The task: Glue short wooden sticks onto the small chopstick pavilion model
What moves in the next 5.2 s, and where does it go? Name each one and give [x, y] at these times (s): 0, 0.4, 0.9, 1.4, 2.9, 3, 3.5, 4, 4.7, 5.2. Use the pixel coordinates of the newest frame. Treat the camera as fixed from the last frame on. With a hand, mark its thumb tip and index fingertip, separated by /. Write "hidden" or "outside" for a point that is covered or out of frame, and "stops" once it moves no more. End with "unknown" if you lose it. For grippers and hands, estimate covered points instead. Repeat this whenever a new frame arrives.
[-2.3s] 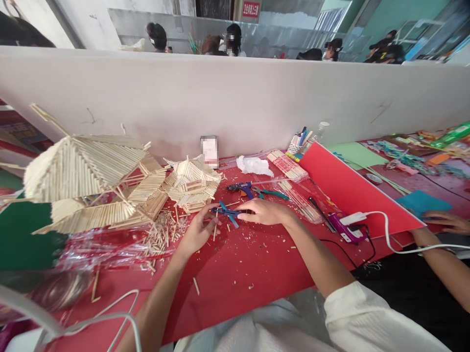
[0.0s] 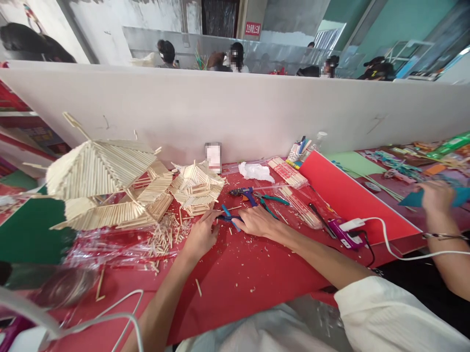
dark blue cutting pliers: [232, 218] [239, 216] [249, 222] [251, 226] stops
blue hot glue gun: [245, 193] [245, 193] [245, 193] [245, 192] [241, 188] [239, 186] [237, 187] [239, 188] [239, 185] [239, 184]
left hand: [214, 226]/[225, 213] [211, 226]/[220, 214] [205, 222]/[213, 220] [213, 219]/[215, 219] [210, 225]/[220, 217] [210, 225]/[220, 216] [211, 225]/[220, 219] [210, 221]/[216, 214] [206, 216]/[213, 210] [211, 212]/[217, 205]
right hand: [233, 219]/[244, 220] [241, 219]/[252, 219] [248, 225]/[256, 217] [246, 200]/[255, 199] [237, 193]/[249, 197] [235, 191]/[248, 195] [232, 192]/[246, 196] [235, 193]/[252, 194] [236, 191]/[249, 194] [236, 191]/[245, 193]

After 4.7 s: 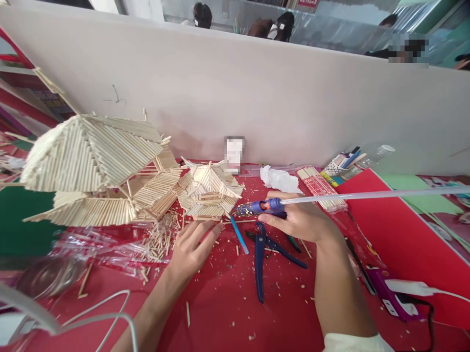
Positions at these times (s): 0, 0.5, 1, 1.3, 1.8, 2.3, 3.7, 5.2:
blue hot glue gun: [264, 207] [262, 206] [263, 206] [262, 207] [264, 206] [263, 206] [266, 205] [275, 224]
left hand: [211, 233]/[221, 228] [218, 227]/[227, 222] [220, 225]/[229, 220] [220, 224]/[227, 220] [222, 223]/[228, 220] [222, 223]/[226, 218] [219, 222]/[222, 219] [188, 238]/[194, 240]
right hand: [257, 214]/[273, 218] [256, 213]/[267, 215] [256, 213]/[269, 217] [256, 214]/[267, 218] [258, 215]/[265, 217] [257, 214]/[266, 217] [261, 212]/[268, 217] [279, 228]/[277, 231]

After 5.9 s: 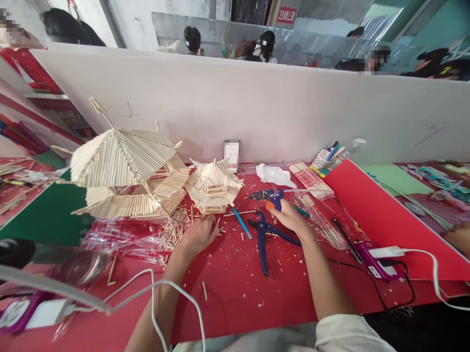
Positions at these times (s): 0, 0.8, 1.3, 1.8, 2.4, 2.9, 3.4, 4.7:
light blue marker pen: [242, 223] [242, 223] [242, 223] [242, 223] [242, 223] [242, 223] [242, 223] [253, 198]
short wooden stick: [217, 226] [234, 224] [236, 219] [239, 220] stops
left hand: [215, 225]/[215, 226] [238, 219]/[238, 222] [238, 214]/[241, 217] [241, 216]/[242, 222] [241, 213]/[243, 218] stops
right hand: [267, 209]/[271, 209] [270, 201]/[277, 213] [266, 202]/[268, 210] [271, 202]/[270, 210] [269, 206]/[267, 212] [270, 206]/[272, 207] [262, 210]/[264, 206] [251, 202]/[245, 213]

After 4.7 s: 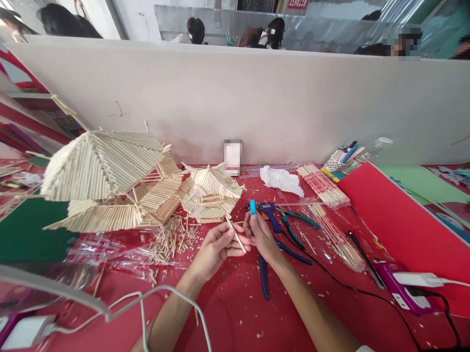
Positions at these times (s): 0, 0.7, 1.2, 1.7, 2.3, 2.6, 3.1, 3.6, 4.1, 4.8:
light blue marker pen: [253, 209] [267, 218] [261, 218] [250, 204] stops
right hand: [250, 214]/[244, 225] [257, 214]/[256, 219] [253, 217]/[247, 216] [239, 210]/[238, 211] stops

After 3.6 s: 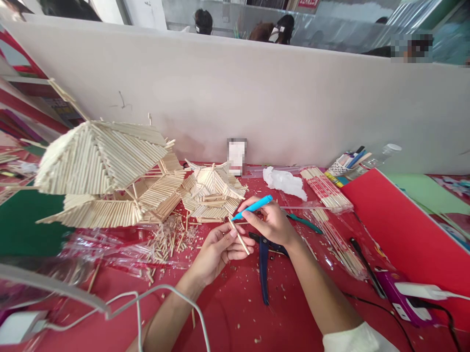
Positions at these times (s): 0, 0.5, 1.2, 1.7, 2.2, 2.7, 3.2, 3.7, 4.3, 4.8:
light blue marker pen: [254, 206] [255, 206] [255, 208] [283, 213] [303, 244] [246, 238] [245, 239] [264, 240] [266, 254] [266, 264]
short wooden stick: [239, 237] [239, 237] [239, 236] [237, 241] [228, 249] [223, 246] [222, 247] [226, 249] [232, 248] [232, 253]
small blue pen cap: hidden hidden hidden hidden [246, 255] [246, 253] [245, 251] [245, 248] [243, 258] [242, 266]
left hand: [240, 229]/[242, 234] [239, 229]/[240, 233] [240, 229]/[239, 234] [238, 235]/[237, 239] [232, 250]/[232, 252] [228, 249]/[227, 249] [231, 251]/[226, 249] [235, 253]/[230, 249] [244, 255]/[235, 246] [244, 258]/[234, 247]
right hand: [242, 212]/[240, 214] [242, 212]/[240, 214] [244, 212]/[241, 213] [270, 218]/[261, 217] [289, 241]/[279, 236] [238, 250]/[237, 247] [235, 252]/[235, 252] [238, 249]/[247, 249] [243, 259]/[250, 264] [242, 269]/[247, 273]

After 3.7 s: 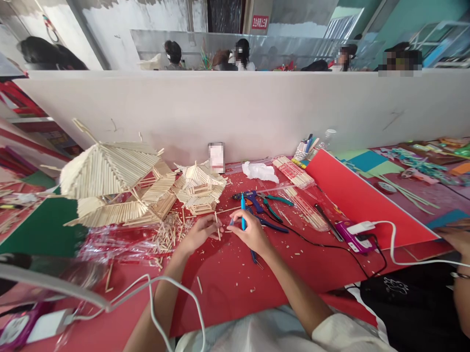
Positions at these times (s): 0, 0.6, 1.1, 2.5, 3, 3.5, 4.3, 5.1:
dark blue cutting pliers: [263, 226] [263, 226] [263, 226] [263, 226] [263, 226] [251, 228] [239, 225] [232, 220]
light blue marker pen: [243, 211] [245, 215] [246, 225] [243, 224] [233, 220] [222, 219] stops
small blue pen cap: [232, 222] [230, 225] [230, 231] hidden hidden hidden hidden hidden
left hand: [224, 226]/[221, 227] [230, 225]/[225, 224] [231, 226]/[224, 225] [229, 225]/[222, 225] [228, 227]/[222, 214] [226, 226]/[222, 211] [226, 223]/[222, 207] [224, 223]/[220, 208]
right hand: [228, 226]/[234, 223] [230, 228]/[236, 231] [231, 234]/[235, 237] [234, 223]/[227, 218] [227, 221]/[224, 206] [242, 230]/[254, 212] [246, 228]/[237, 222] [236, 223]/[231, 223]

